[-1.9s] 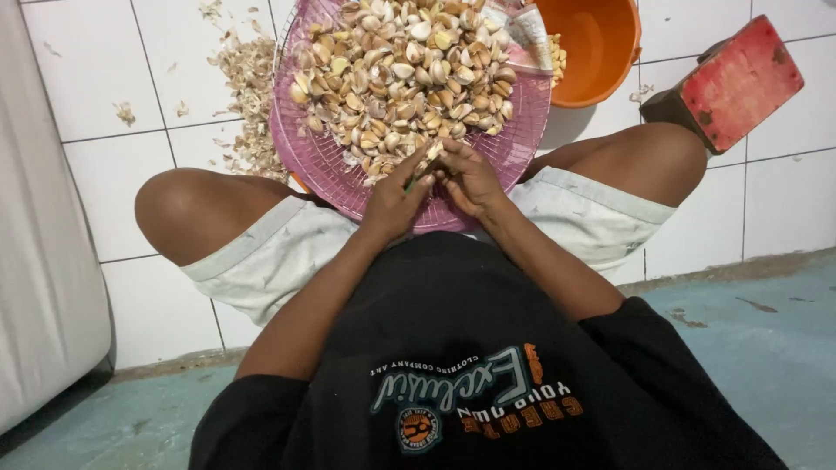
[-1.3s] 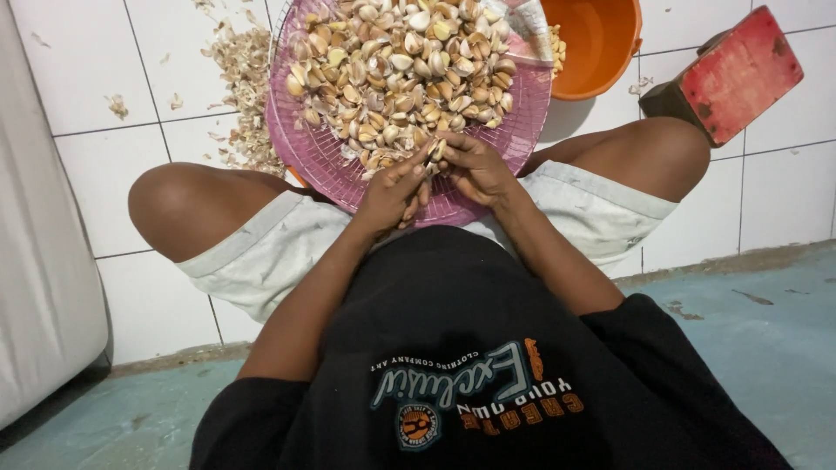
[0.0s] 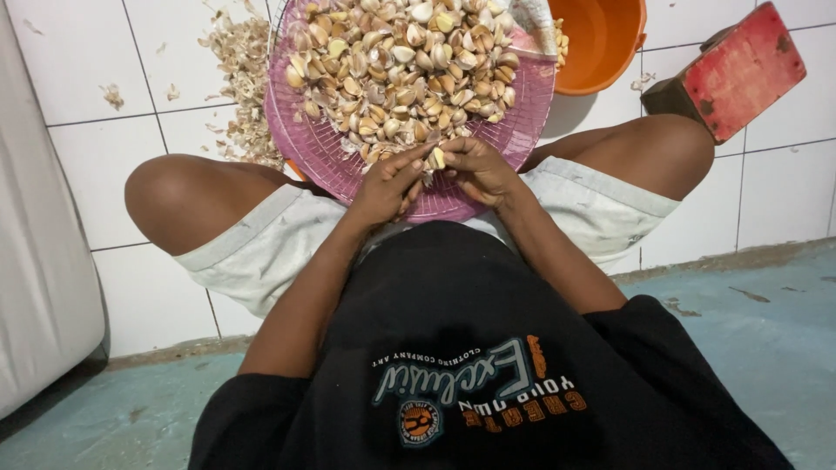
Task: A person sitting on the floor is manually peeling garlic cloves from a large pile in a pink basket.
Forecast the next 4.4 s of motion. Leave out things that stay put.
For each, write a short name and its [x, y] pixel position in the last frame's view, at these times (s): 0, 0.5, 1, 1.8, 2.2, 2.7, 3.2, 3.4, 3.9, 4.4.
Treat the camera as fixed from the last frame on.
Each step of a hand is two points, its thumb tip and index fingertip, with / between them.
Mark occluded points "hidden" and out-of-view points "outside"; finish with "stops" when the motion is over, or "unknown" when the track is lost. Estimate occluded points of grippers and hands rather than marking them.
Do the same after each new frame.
garlic clove: [438, 158] [437, 154] [440, 147] [441, 148] [440, 150] [455, 152] [449, 152] [461, 154] hidden hidden
left hand: [416, 166]/[430, 145] [420, 166]/[430, 144] [407, 160]/[417, 135] [431, 177]/[436, 145] [425, 168]/[431, 143] [417, 172]/[420, 155] [428, 170]/[438, 144] [421, 167]/[423, 140] [426, 162]/[429, 139] [436, 174]/[443, 141]
right hand: [438, 159]/[438, 149] [433, 161]/[436, 143] [443, 148]/[437, 139] [447, 146]/[446, 144] [445, 150]/[445, 146] [458, 140]/[449, 135] [452, 146]/[448, 140] [462, 144]/[461, 135] [443, 147]/[444, 135] [449, 138]/[445, 128]

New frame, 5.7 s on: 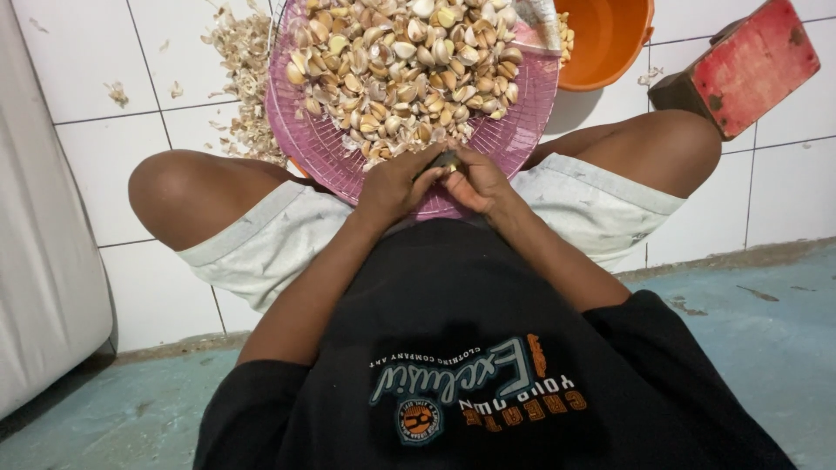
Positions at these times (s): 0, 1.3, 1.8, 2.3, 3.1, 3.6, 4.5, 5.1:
small green-handled knife: [438, 162] [425, 162] [429, 155] [420, 168] hidden hidden hidden [419, 164]
left hand: [436, 173]/[440, 147] [434, 170]/[432, 137] [431, 164]/[435, 140] [431, 167]/[435, 145] [423, 163]/[429, 140] [416, 159]/[424, 141] [423, 165]/[425, 140] [429, 172]/[435, 140]

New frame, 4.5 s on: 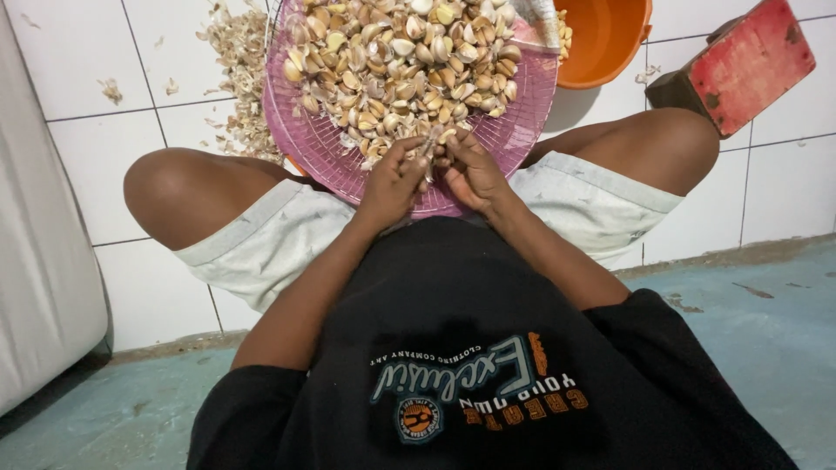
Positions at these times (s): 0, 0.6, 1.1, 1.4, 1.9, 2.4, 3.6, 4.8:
right hand: [448, 137]/[450, 137] [444, 142]/[449, 139] [441, 141]/[440, 131] [446, 142]/[446, 128] [440, 143]/[442, 126] [444, 142]/[443, 127] [445, 147]/[441, 137] [434, 154]/[436, 117]

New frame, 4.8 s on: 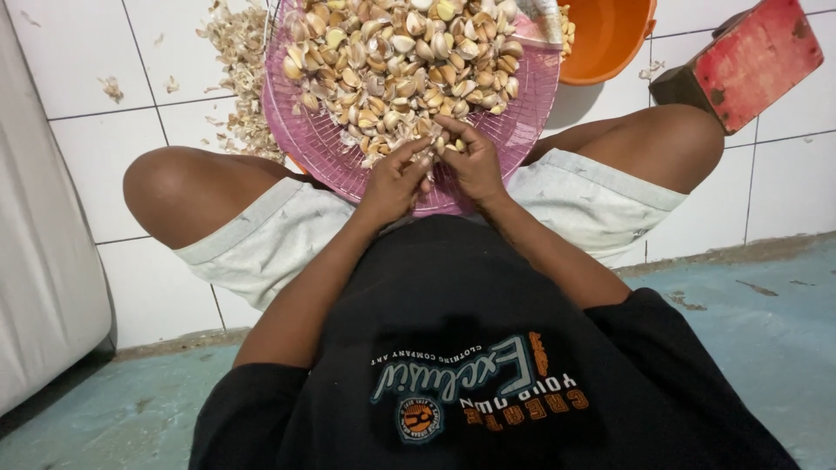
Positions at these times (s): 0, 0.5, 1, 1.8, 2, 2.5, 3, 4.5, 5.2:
garlic clove: hidden hidden [440, 117] [431, 127] [433, 128] [432, 137] [435, 129] [430, 140] [432, 148]
left hand: [426, 161]/[432, 138] [430, 175]/[431, 156] [425, 179]/[432, 161] [424, 152]/[425, 117] [428, 156]/[429, 120] [425, 152]/[427, 124] [428, 157]/[428, 123] [425, 160]/[425, 125] [412, 154]/[419, 136]
right hand: [434, 151]/[436, 113] [475, 119]/[475, 107] [438, 124]/[440, 107] [435, 121]/[424, 115] [435, 122]/[425, 116] [433, 133]/[426, 125] [435, 132]/[431, 118] [427, 147]/[428, 125] [434, 152]/[429, 136]

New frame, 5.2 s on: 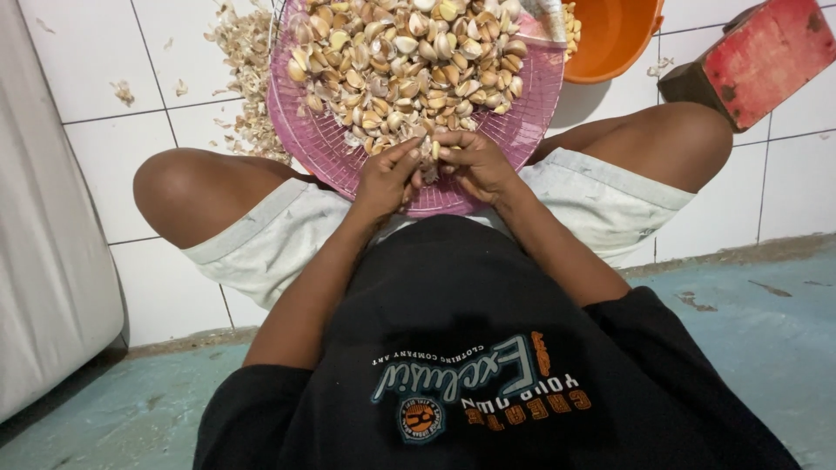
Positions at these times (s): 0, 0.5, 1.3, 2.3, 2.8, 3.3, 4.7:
small green-handled knife: [404, 155] [399, 154] [422, 162] [399, 145] [402, 150] [404, 148] [413, 156]
left hand: [414, 156]/[422, 139] [411, 152]/[411, 130] [434, 162]/[434, 131] [410, 147]/[409, 127] [415, 162]/[416, 120] [412, 153]/[405, 124] [425, 155]/[426, 124]
right hand: [437, 154]/[431, 138] [441, 138]/[429, 129] [445, 140]/[440, 135] [433, 155]/[436, 125] [463, 110]/[463, 116] [428, 136]/[426, 121] [435, 143]/[438, 138]

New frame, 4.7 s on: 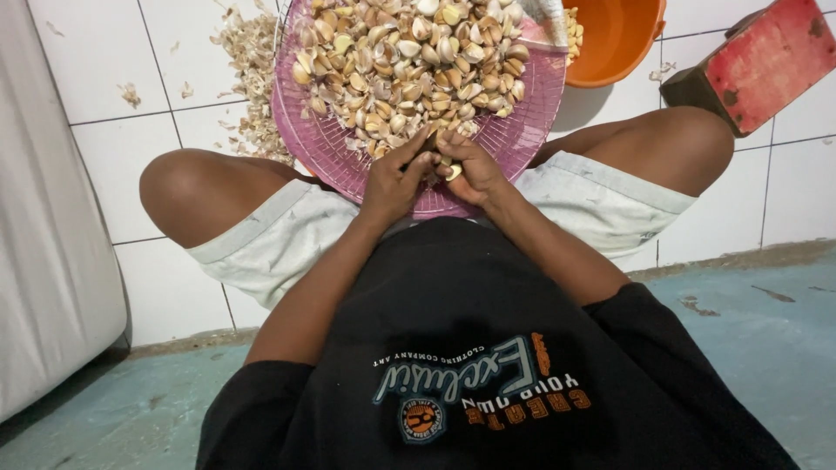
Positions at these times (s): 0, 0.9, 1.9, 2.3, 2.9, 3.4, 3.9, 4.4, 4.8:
small green-handled knife: [415, 157] [428, 158] [433, 156] [435, 154] [428, 139] [433, 147] [417, 152] stops
left hand: [427, 156]/[428, 126] [431, 168]/[433, 139] [399, 129]/[368, 99] [433, 165]/[436, 132] [430, 147]/[432, 128] [438, 154]/[438, 135] [424, 154]/[423, 126] [433, 155]/[434, 135] [428, 152]/[429, 133]
right hand: [437, 145]/[439, 140] [446, 138]/[437, 131] [442, 141]/[430, 123] [440, 144]/[433, 125] [433, 145]/[430, 137] [435, 152]/[436, 144] [441, 147]/[436, 129] stops

